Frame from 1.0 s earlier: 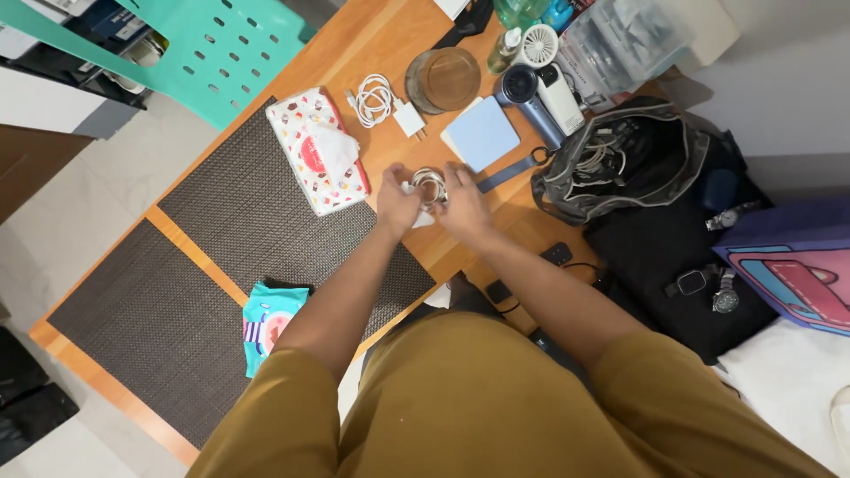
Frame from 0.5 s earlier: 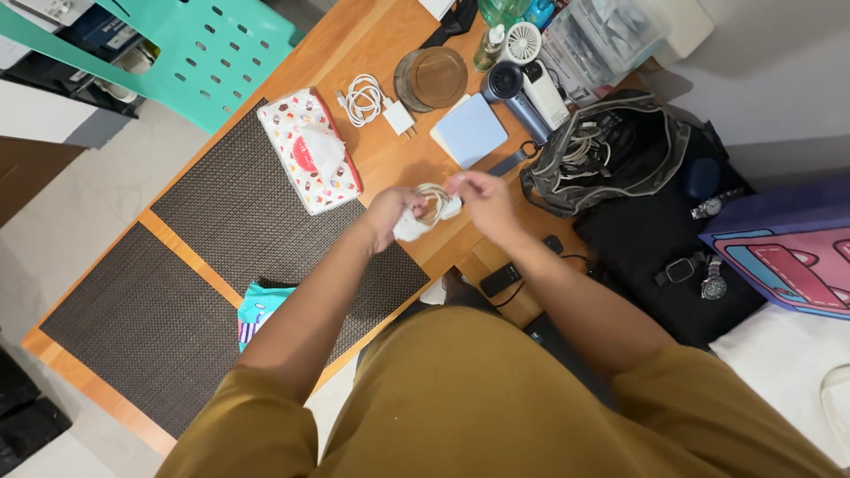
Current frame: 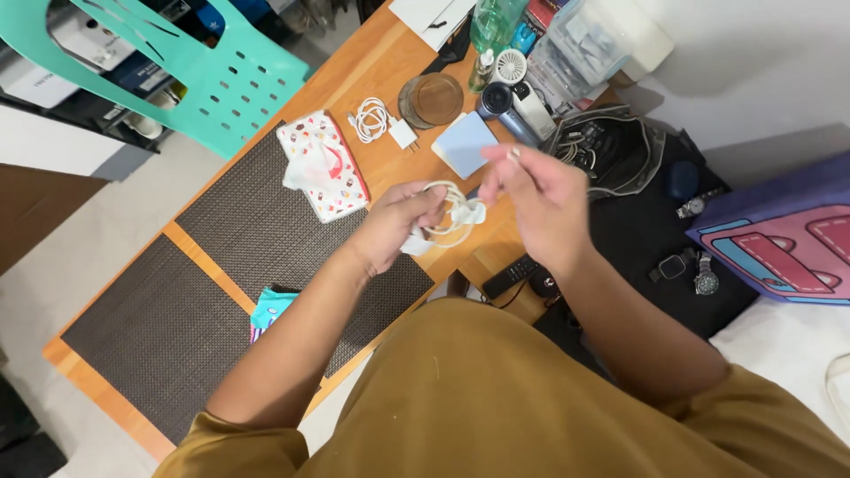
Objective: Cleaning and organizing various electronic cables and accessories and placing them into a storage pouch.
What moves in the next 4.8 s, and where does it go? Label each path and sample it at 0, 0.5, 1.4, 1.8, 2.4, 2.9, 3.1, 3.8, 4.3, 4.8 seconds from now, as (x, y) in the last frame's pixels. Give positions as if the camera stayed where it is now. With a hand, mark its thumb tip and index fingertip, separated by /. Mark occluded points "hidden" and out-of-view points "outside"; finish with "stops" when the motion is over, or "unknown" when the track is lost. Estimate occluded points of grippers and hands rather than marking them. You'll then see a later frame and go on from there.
white charger with coiled off-white cable: (452, 212) (481, 202) (474, 189) (464, 176) (477, 169) (490, 196) (480, 194) (479, 228) (478, 231) (415, 233)
crumpled white wipe: (414, 240) (432, 240) (436, 234) (435, 236) (457, 251) (448, 256) (438, 254) (439, 254) (455, 254) (413, 266)
left hand: (439, 189)/(438, 210) (460, 187)/(478, 193) (440, 170)/(452, 189) (437, 154)/(438, 191) (467, 169)/(470, 200) (463, 177)/(458, 211) (449, 174)/(443, 205) (462, 184)/(455, 207) (475, 210)/(477, 225) (411, 235)/(410, 242)
right hand: (512, 159)/(493, 150) (488, 199)/(480, 187) (524, 186)/(496, 179) (551, 162)/(533, 146) (479, 206)/(486, 195) (514, 170)/(486, 172) (505, 198)/(490, 181) (492, 243)/(477, 227) (489, 226)/(485, 224) (436, 217)/(441, 212)

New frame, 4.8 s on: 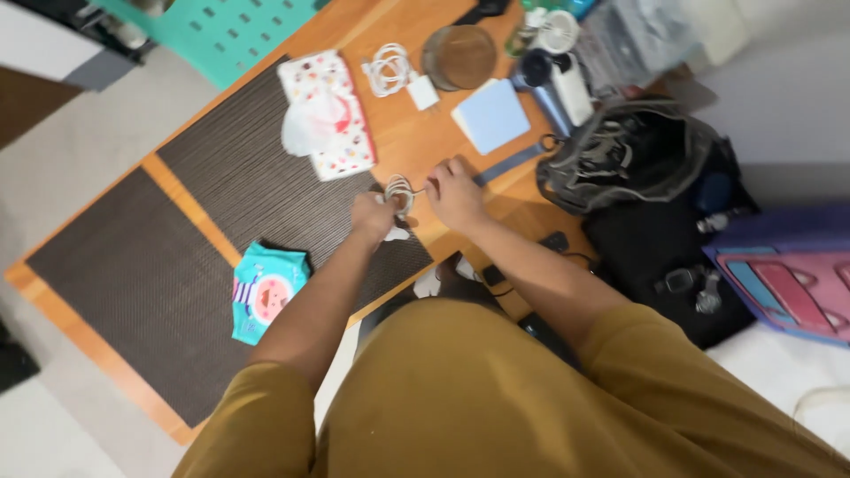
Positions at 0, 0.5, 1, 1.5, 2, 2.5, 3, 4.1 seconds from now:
white charger with coiled off-white cable: (402, 195) (394, 183) (394, 183) (394, 183) (394, 183) (394, 181) (531, 172) (654, 173)
white charger with bundled bright white cable: (397, 74) (374, 75) (390, 101) (654, 136) (613, 118) (614, 128) stops
crumpled white wipe: (394, 231) (340, 216) (348, 199) (490, 181) (462, 178) (370, 223) (504, 220) hidden
left hand: (397, 198)/(396, 205) (350, 204)/(338, 200) (355, 194)/(349, 183) (502, 179)/(505, 158) (475, 179)/(477, 162) (390, 182)/(367, 165) (520, 178)/(519, 180) (627, 187)/(672, 162)
right hand: (426, 183)/(432, 178) (390, 113)/(384, 72) (398, 124)/(392, 108) (645, 153)/(653, 142) (614, 127)/(638, 110) (447, 197)/(436, 169) (567, 182)/(596, 163) (674, 196)/(691, 188)

